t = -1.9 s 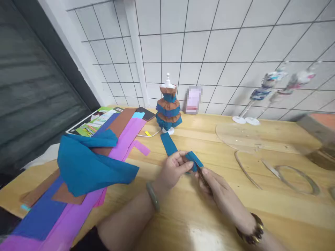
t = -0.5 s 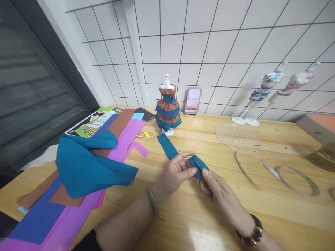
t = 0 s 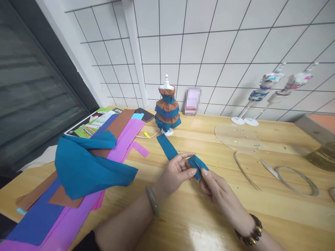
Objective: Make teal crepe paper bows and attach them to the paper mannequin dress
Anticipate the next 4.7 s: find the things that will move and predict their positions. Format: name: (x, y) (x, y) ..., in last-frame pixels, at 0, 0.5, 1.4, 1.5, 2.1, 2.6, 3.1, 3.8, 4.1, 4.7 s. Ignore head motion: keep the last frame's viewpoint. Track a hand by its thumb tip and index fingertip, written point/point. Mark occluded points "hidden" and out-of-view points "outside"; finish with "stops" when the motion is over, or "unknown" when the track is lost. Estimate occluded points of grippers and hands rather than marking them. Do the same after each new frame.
yellow thread snips: (202, 175) (204, 173) (226, 167) (226, 167) (226, 167) (226, 167) (226, 167) (226, 167) (224, 164) (221, 159)
left hand: (198, 171)/(195, 155) (198, 170)/(193, 157) (198, 178)/(202, 167) (196, 177)/(200, 165) (197, 177)/(203, 166) (194, 172)/(197, 170) (198, 174)/(196, 162) (201, 172)/(199, 172) (198, 168)/(195, 169) (197, 169)/(198, 170)
right hand: (202, 169)/(206, 189) (204, 169)/(207, 188) (200, 177)/(196, 162) (198, 179)/(195, 161) (199, 179)/(196, 178) (199, 174)/(199, 169) (201, 173)/(201, 164) (199, 174)/(202, 158) (209, 167)/(210, 157) (223, 161)/(218, 155)

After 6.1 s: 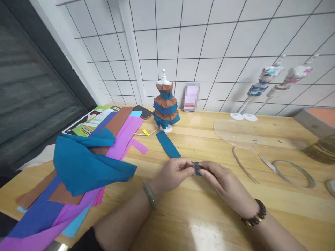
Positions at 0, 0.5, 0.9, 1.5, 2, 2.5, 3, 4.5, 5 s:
long teal crepe paper strip: (174, 153) (174, 153) (174, 153) (174, 153) (175, 151) (184, 147) (184, 147) (189, 161) (180, 149)
yellow thread snips: (202, 168) (212, 155) (221, 161) (227, 164) stops
left hand: (197, 170)/(199, 173) (198, 168)/(199, 169) (194, 162)/(196, 162) (196, 165)/(199, 161) (194, 162)/(193, 160) (192, 164)/(193, 158) (188, 166)/(193, 155) (192, 166)/(193, 156) (187, 159)/(189, 155)
right hand: (200, 171)/(196, 170) (211, 160)/(208, 157) (212, 161)/(210, 154) (197, 172)/(192, 174) (201, 170)/(197, 167) (200, 171)/(197, 168) (199, 172)/(194, 168) (199, 171)/(196, 170) (200, 170)/(196, 170)

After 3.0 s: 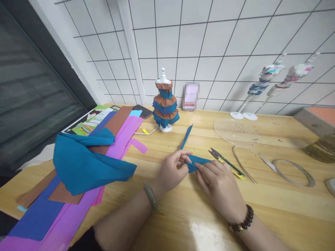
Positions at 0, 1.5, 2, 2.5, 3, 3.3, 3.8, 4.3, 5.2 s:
long teal crepe paper strip: (183, 146) (188, 160) (179, 148) stops
left hand: (188, 165)/(193, 154) (191, 166)/(193, 155) (186, 158)/(189, 154) (193, 162)/(192, 165) (191, 164)/(193, 158) (189, 164)/(195, 157) (192, 171)/(195, 152) (191, 160)/(193, 158) (189, 164)/(192, 170)

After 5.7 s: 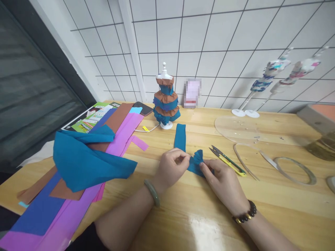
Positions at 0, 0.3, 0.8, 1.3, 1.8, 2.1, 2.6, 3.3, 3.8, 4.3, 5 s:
long teal crepe paper strip: (180, 145) (180, 145) (180, 145) (180, 145) (180, 145) (180, 145) (180, 145) (180, 145) (180, 145) (180, 145) (188, 158)
small teal crepe paper piece: (196, 160) (197, 160) (196, 161) (195, 161) (194, 165) (192, 164) (192, 163) (193, 163) (193, 163) (192, 164) (186, 148)
left hand: (189, 157)/(190, 162) (196, 160)/(194, 156) (193, 162)/(195, 162) (193, 161)/(195, 160) (190, 171)/(204, 159) (191, 166)/(198, 165) (191, 164)/(196, 164) (192, 165)/(196, 163) (194, 164)/(196, 163) (192, 164)/(195, 166) (183, 151)/(185, 151)
right hand: (201, 164)/(198, 168) (200, 165)/(197, 169) (200, 166)/(199, 170) (199, 168)/(198, 173) (198, 169)/(199, 175) (198, 169)/(197, 173) (198, 168)/(193, 162) (198, 167)/(194, 163) (198, 168)/(194, 163) (198, 168)/(194, 165) (200, 165)/(200, 156)

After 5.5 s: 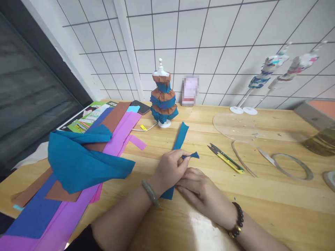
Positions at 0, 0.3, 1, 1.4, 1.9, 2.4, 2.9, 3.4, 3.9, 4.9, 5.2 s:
long teal crepe paper strip: (177, 146) (167, 149) stops
small teal crepe paper piece: (192, 155) (178, 147) (181, 150) (178, 148) (187, 155) (185, 152) (186, 159) (188, 168) (188, 161) (195, 151) (197, 154)
thin double-sided tape roll: (292, 167) (292, 167) (292, 167) (292, 167) (292, 167) (263, 161) (233, 170) (235, 166) (237, 163) (238, 176) hidden
left hand: (188, 158)/(191, 156) (174, 149)/(177, 151) (178, 154)/(180, 155) (177, 151)/(179, 153) (184, 157)/(187, 156) (182, 155)/(184, 157) (197, 165)/(195, 175) (197, 181)/(195, 175) (196, 179)/(195, 165) (202, 176)/(204, 152) (203, 180)/(207, 155)
right hand: (180, 187)/(169, 186) (179, 192)/(168, 187) (171, 189)/(163, 184) (205, 159)/(200, 159) (235, 149)/(236, 155) (215, 163)/(213, 161) (177, 204)/(169, 207) (210, 173)/(211, 174) (228, 176)/(221, 160) (208, 180)/(203, 173) (213, 175)/(210, 174)

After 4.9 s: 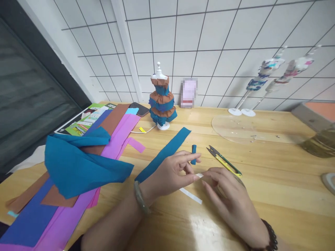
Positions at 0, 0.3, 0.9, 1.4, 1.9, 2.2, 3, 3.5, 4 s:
small teal crepe paper piece: (194, 154) (196, 157) (193, 160) (193, 157) (199, 161) (199, 162) (187, 156) (193, 160) (191, 155)
thin double-sided tape roll: (237, 180) hidden hidden hidden (229, 180) hidden hidden (225, 182) (229, 183)
left hand: (201, 179)/(203, 155) (202, 184)/(205, 158) (201, 185)/(200, 165) (201, 181)/(200, 160) (205, 189)/(208, 167) (206, 192)/(207, 167) (199, 172)/(196, 157) (204, 181)/(201, 159) (201, 175)/(197, 154)
right hand: (207, 184)/(202, 177) (212, 178)/(209, 178) (209, 184)/(203, 180) (207, 182)/(204, 168) (207, 183)/(203, 184) (211, 174)/(207, 181) (211, 177)/(207, 183) (207, 181)/(197, 180) (203, 185)/(193, 184)

